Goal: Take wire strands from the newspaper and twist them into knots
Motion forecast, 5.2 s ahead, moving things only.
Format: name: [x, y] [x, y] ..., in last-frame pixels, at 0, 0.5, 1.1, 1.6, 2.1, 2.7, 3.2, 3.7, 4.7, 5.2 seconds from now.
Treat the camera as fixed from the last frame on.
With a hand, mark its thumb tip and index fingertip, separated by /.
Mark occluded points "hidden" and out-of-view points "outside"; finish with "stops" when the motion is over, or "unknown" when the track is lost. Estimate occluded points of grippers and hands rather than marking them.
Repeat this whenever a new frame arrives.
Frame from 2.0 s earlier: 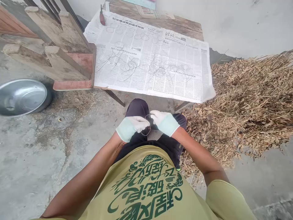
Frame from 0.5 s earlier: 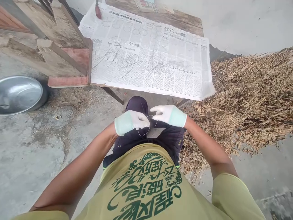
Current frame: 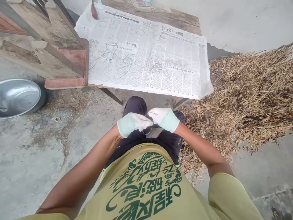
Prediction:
thin metal wire strand: [148, 125] [145, 123] [144, 127] [142, 122] [143, 121] [144, 122] [147, 118] [149, 116] [146, 115] [145, 110]
right hand: [151, 113]/[150, 119] [151, 113]/[149, 116] [148, 115]/[146, 119] [148, 112]/[146, 115] [153, 116]/[145, 113] [150, 121]/[154, 123] [154, 115]/[156, 117] [155, 114]/[157, 116] [157, 110]/[158, 113] [157, 111]/[157, 113]

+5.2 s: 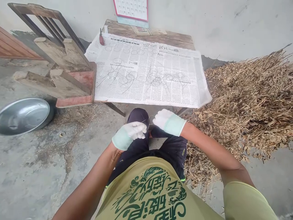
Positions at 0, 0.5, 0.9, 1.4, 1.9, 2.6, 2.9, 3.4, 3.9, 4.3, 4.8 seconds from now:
thin metal wire strand: [147, 122] [146, 118] [143, 117] [143, 120] [143, 123] [145, 124] [147, 128] [149, 123] [147, 126] [145, 124] [153, 123]
left hand: [144, 125]/[144, 129] [143, 118]/[146, 127] [137, 118]/[138, 134] [140, 121]/[144, 130] [145, 124]/[146, 125] [150, 125]/[148, 128] [151, 128]/[149, 132] [145, 121]/[150, 125] [150, 128]/[151, 131] [149, 125]/[149, 128] [143, 118]/[149, 119]
right hand: [158, 122]/[159, 124] [149, 123]/[148, 127] [147, 124]/[147, 128] [149, 127]/[148, 130] [148, 129]/[149, 133] [150, 131]/[149, 137] [150, 132]/[153, 139] [154, 131]/[154, 138] [152, 136]/[155, 142] [149, 134]/[152, 141] [157, 129]/[160, 136]

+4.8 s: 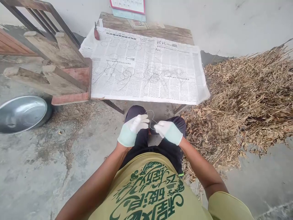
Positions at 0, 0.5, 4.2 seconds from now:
thin metal wire strand: [151, 120] [156, 113] hidden
left hand: [140, 115]/[147, 116] [139, 115]/[143, 117] [139, 117]/[140, 119]
right hand: [155, 126]/[158, 133] [160, 120]/[163, 128] [196, 71]/[197, 79]

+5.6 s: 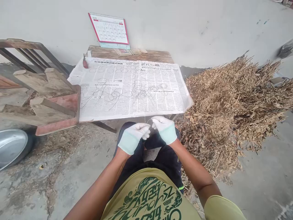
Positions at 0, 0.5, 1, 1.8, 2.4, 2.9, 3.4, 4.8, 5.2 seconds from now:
thin metal wire strand: [148, 122] [146, 122] [148, 124] [146, 144] [144, 155] [147, 143] [141, 134] [144, 141] [144, 141]
left hand: [151, 127]/[150, 127] [146, 126]/[146, 126] [147, 128]/[148, 128] [145, 143]/[146, 143] unknown
right hand: [153, 120]/[150, 121] [151, 122]/[147, 121] [150, 126]/[146, 126] [150, 133]/[147, 139] [152, 140]/[151, 148] [158, 133]/[155, 138] [154, 136]/[148, 138] [152, 134]/[149, 133] [151, 135]/[148, 133]

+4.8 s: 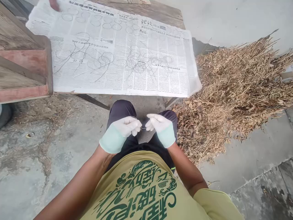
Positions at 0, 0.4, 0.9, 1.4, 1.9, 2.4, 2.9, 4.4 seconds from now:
thin metal wire strand: [140, 124] [140, 124] [139, 119] [140, 121] [141, 115] [147, 135] [149, 119] [148, 116]
left hand: [142, 122]/[139, 127] [142, 123]/[138, 129] [141, 117]/[141, 121] [145, 121]/[142, 129] [142, 114]/[143, 115] [151, 133]/[147, 138] [142, 127]/[146, 118] [146, 126]/[146, 119]
right hand: [150, 118]/[146, 116] [149, 119]/[145, 116] [148, 119]/[145, 116] [146, 125]/[143, 119] [150, 118]/[146, 113] [146, 123]/[142, 121] [154, 109]/[150, 110] [151, 110]/[147, 109]

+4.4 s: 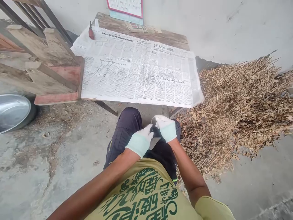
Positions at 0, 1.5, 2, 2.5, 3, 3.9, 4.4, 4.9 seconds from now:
thin metal wire strand: [153, 123] [154, 121] [153, 124] [153, 119] [149, 119] [148, 122] [147, 124] [149, 124]
left hand: [151, 133]/[152, 126] [152, 126]/[154, 124] [143, 121]/[144, 118] [151, 122]/[151, 124] [148, 122]/[148, 120] [146, 126]/[149, 124] [147, 127]/[149, 123] [144, 120]/[147, 122]
right hand: [157, 118]/[153, 117] [157, 116]/[154, 115] [159, 115]/[155, 115] [159, 114]/[155, 113] [151, 124]/[149, 130] [151, 124]/[148, 127] [149, 124]/[148, 127] [152, 123]/[149, 124]

